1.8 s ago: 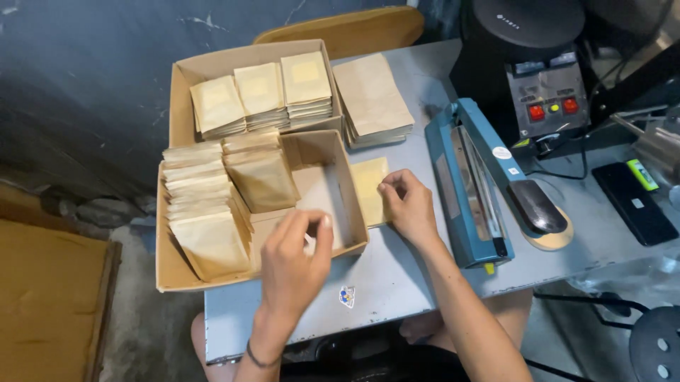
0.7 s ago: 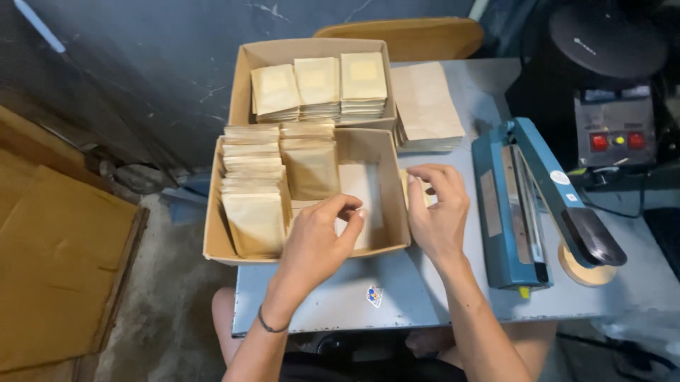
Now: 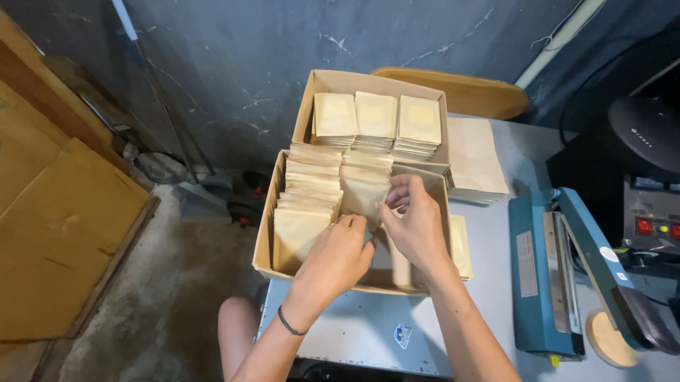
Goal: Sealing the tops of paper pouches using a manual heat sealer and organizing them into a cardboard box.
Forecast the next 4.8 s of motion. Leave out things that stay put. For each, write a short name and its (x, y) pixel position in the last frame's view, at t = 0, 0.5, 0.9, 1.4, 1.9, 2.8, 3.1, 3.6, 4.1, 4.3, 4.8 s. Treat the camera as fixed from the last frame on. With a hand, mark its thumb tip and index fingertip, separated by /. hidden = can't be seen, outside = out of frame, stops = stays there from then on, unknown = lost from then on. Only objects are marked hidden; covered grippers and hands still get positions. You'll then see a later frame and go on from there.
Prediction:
tan paper pouch: (363, 198) (381, 197) (433, 225) (496, 265) (539, 291) (525, 266) (526, 255) (525, 262) stops
blue heat sealer with hinged lever: (602, 265) (602, 265) (602, 265) (602, 265) (602, 265) (602, 265) (602, 265) (602, 265) (602, 265) (602, 270) (579, 272)
left hand: (367, 247)/(360, 237) (374, 238)/(363, 231) (407, 233)/(402, 239) (495, 265)/(473, 283) (545, 294)/(538, 274) (518, 255)/(520, 253) (517, 248)/(517, 248) (520, 258)/(517, 251) stops
right hand: (382, 207)/(394, 182) (395, 206)/(396, 196) (448, 252)/(463, 225) (510, 291)/(519, 271) (553, 309)/(547, 287) (571, 319)/(556, 314) (630, 351)/(619, 355) (603, 349)/(567, 346) outside (663, 351)/(671, 336) (620, 352)/(629, 346)

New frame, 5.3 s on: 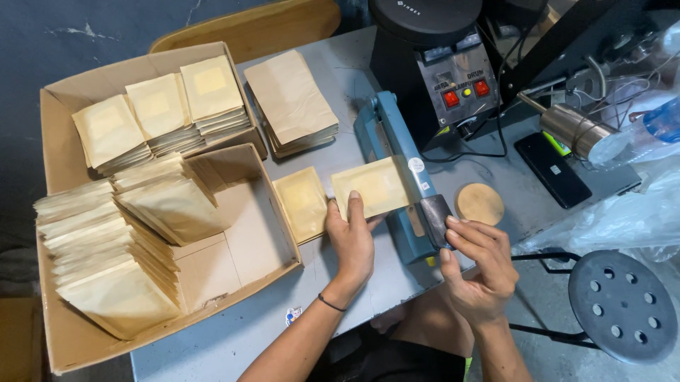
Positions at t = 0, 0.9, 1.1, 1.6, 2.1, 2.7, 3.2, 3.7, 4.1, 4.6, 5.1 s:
tan paper pouch: (371, 188) (372, 190) (372, 190) (373, 190) (374, 190) (375, 191) (374, 191) (375, 191) (373, 189) (378, 212) (393, 244)
blue heat sealer with hinged lever: (414, 174) (415, 174) (415, 176) (416, 176) (416, 176) (421, 173) (416, 177) (416, 177) (418, 176) (425, 163) (425, 163)
left hand: (353, 195)/(354, 189) (321, 198)/(338, 183) (316, 200)/(321, 179) (317, 200)/(318, 173) (322, 200)/(331, 172) (324, 200)/(336, 175) (322, 200)/(334, 174) (323, 199)/(330, 176) (352, 197)/(317, 175) (361, 193)/(345, 176) (377, 207)/(364, 180)
right hand: (445, 246)/(448, 237) (452, 255)/(449, 234) (451, 257)/(446, 236) (470, 254)/(447, 238) (464, 248)/(448, 236) (477, 251)/(454, 231) (472, 255)/(447, 237) (472, 252)/(447, 239) (472, 249)/(450, 238) (461, 250)/(461, 253) (414, 265)/(420, 283)

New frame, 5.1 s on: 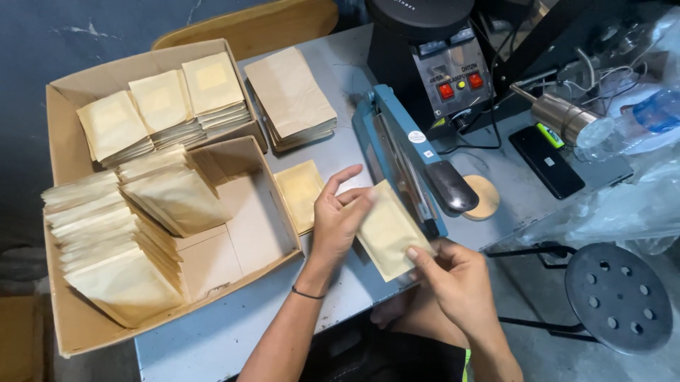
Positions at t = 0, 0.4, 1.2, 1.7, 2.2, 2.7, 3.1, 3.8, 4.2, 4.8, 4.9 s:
tan paper pouch: (390, 230) (367, 217) (373, 221) (354, 227) (355, 235) (351, 212) (303, 193) stops
left hand: (373, 194)/(361, 169) (372, 254)/(353, 232) (355, 255)/(355, 237) (350, 262)/(353, 281) (346, 260)/(327, 239) (320, 257)/(310, 240) (272, 235)/(270, 219) (282, 238)/(276, 226) (225, 243)/(224, 221) (206, 257)/(198, 235) (206, 254)/(200, 232)
right hand: (410, 250)/(416, 268) (376, 246)/(375, 255) (388, 252)/(398, 277) (360, 286)/(372, 235) (375, 253)/(366, 258) (363, 213)/(362, 227) (312, 197)/(323, 181) (299, 205)/(309, 185) (294, 188)/(296, 188) (188, 201)/(187, 171) (192, 203)/(193, 176)

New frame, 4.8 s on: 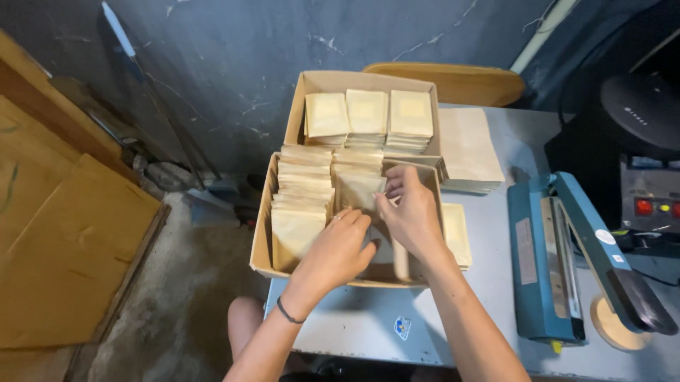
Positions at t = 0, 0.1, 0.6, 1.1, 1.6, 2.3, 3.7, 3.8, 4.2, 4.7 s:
tan paper pouch: (359, 194) (359, 195) (370, 202) (372, 197) (461, 232) (477, 261) (525, 255) (519, 249) stops
left hand: (371, 247)/(368, 227) (372, 245)/(370, 225) (377, 210)/(374, 174) (366, 191)/(359, 182) (462, 244)/(484, 234) (522, 238)/(499, 224) (529, 253)/(522, 251) (518, 247)/(518, 242) (525, 243)/(522, 237) (529, 245)/(517, 238)
right hand: (380, 198)/(390, 176) (379, 201)/(390, 181) (386, 194)/(379, 190) (401, 195)/(406, 190) (497, 219)/(490, 220) (523, 253)/(502, 248) (584, 286)/(559, 274) (588, 294)/(560, 272) (651, 362)/(625, 360) (612, 328)/(569, 325)

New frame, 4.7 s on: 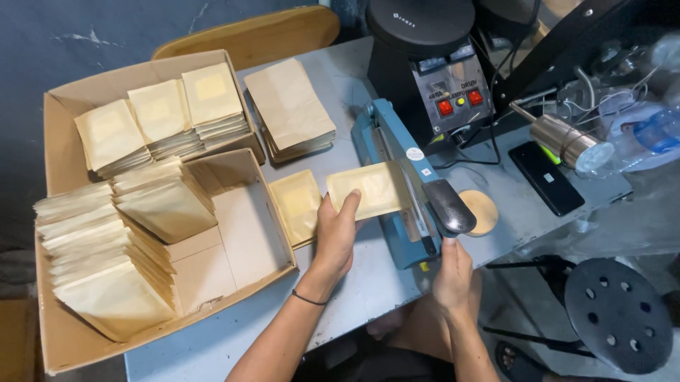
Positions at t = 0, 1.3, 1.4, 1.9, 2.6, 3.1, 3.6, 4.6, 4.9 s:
blue heat sealer with hinged lever: (418, 168) (418, 168) (418, 168) (418, 168) (418, 168) (408, 177) stops
left hand: (358, 188)/(354, 183) (355, 194)/(356, 186) (355, 194)/(357, 183) (356, 195)/(356, 186) (356, 195)/(356, 188) (356, 195)/(356, 187) (354, 193)/(355, 187) (314, 199)/(336, 171) (315, 199)/(337, 171)
right hand: (453, 230)/(425, 242) (449, 235)/(435, 254) (451, 235)/(427, 237) (452, 234)/(428, 235) (471, 243)/(467, 210) (440, 246)/(435, 236) (441, 252)/(434, 241) (461, 254)/(434, 245) (460, 254)/(435, 244)

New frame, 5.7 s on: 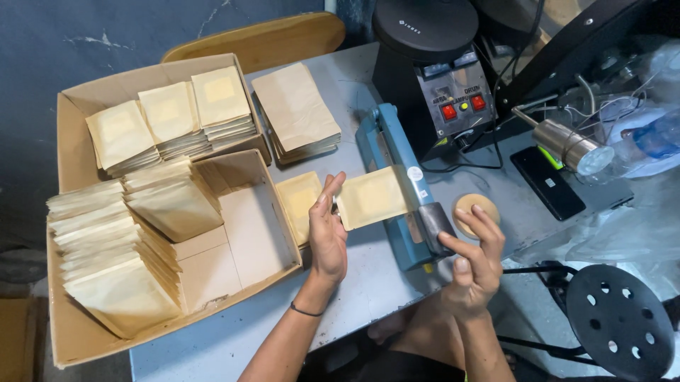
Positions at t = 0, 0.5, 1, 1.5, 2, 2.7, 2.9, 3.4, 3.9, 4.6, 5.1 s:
tan paper pouch: (372, 196) (371, 197) (373, 198) (373, 197) (371, 208) (360, 217) (343, 206) (333, 210) (328, 214) (356, 211) (350, 217)
left hand: (323, 200)/(343, 174) (320, 204)/(325, 172) (320, 202)/(331, 172) (357, 201)/(338, 174) (351, 203)/(345, 186) (354, 243)/(340, 244) (338, 234)/(328, 235) (337, 247)/(334, 238) (331, 254)/(332, 246) (358, 275)/(350, 237) (345, 252)/(344, 270)
right hand: (463, 259)/(441, 238) (464, 257)/(439, 244) (466, 257)/(439, 245) (460, 256)/(441, 240) (445, 274)/(441, 264) (365, 225)/(363, 222) (360, 240)/(361, 242) (364, 231)/(356, 249) (368, 229)/(354, 250) (368, 235)/(353, 237) (364, 243)/(362, 248)

